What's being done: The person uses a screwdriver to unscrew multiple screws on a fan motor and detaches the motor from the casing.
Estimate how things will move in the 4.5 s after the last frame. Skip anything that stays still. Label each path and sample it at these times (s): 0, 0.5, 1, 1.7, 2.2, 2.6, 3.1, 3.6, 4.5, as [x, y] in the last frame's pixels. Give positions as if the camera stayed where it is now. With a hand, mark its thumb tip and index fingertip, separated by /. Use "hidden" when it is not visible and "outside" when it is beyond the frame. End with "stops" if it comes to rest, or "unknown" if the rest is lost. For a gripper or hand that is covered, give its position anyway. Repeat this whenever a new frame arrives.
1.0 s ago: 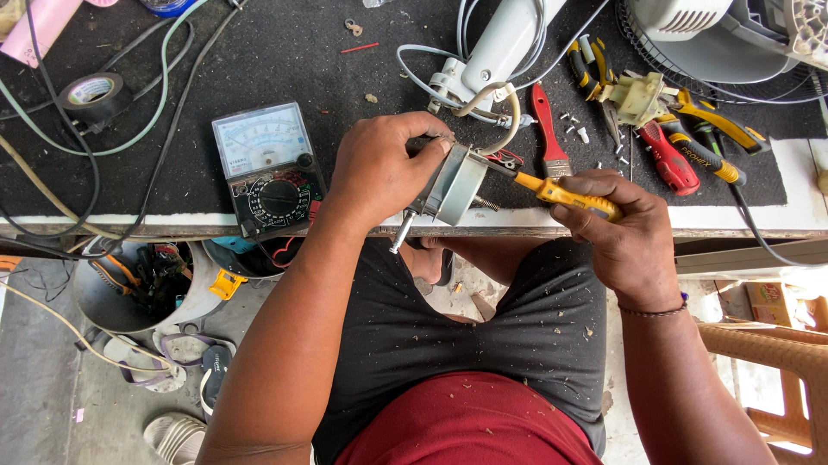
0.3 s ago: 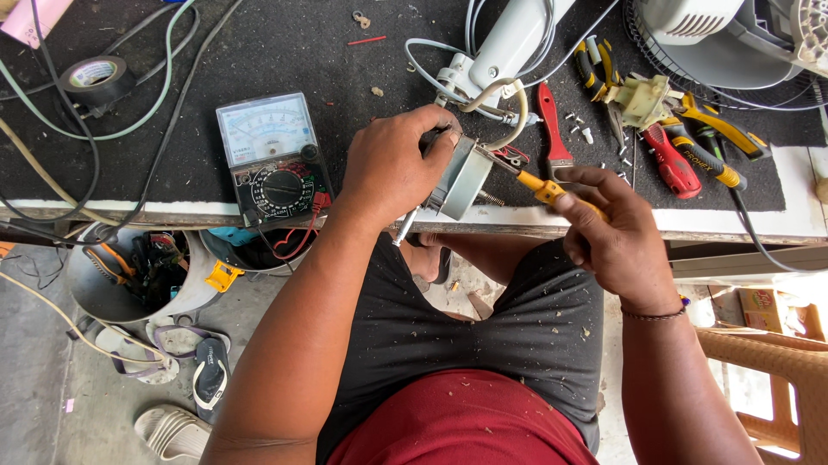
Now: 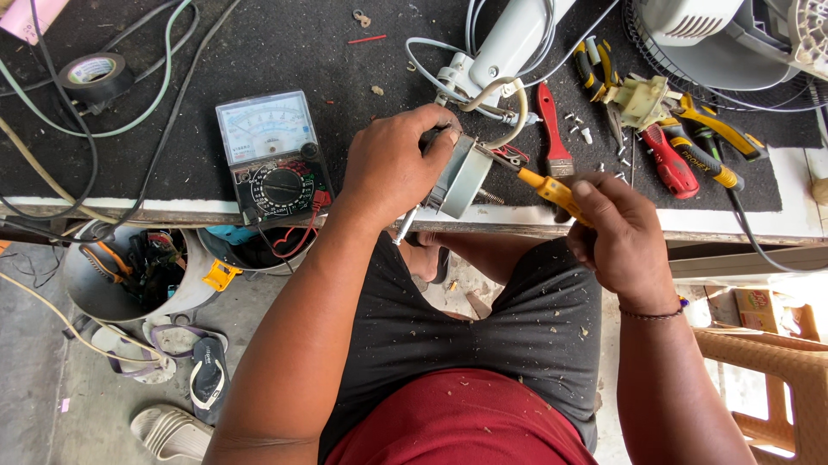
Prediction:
right hand: [583, 184]/[566, 182] [573, 191]/[571, 166] [575, 190]/[563, 177] [575, 194]/[553, 187] [560, 204]/[564, 182] [570, 194]/[555, 188] [566, 192]/[555, 188] [563, 194]/[553, 196] [555, 200]/[562, 182]

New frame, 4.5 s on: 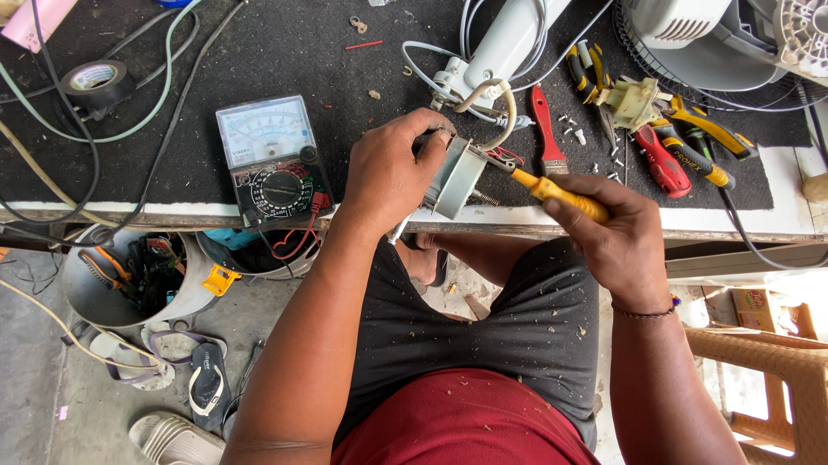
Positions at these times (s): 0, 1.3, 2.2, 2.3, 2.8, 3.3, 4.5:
yellow-handled screwdriver: [543, 189] [540, 193] [539, 193] [539, 195] [544, 190] [550, 197] [559, 163]
small metal fastener: hidden hidden hidden hidden hidden [481, 158] [505, 171]
right hand: [550, 198]/[557, 182] [539, 211]/[558, 177] [547, 210]/[555, 188] [543, 208]/[549, 188] [544, 206]/[560, 183] [553, 216]/[563, 193] [516, 174]/[511, 177]

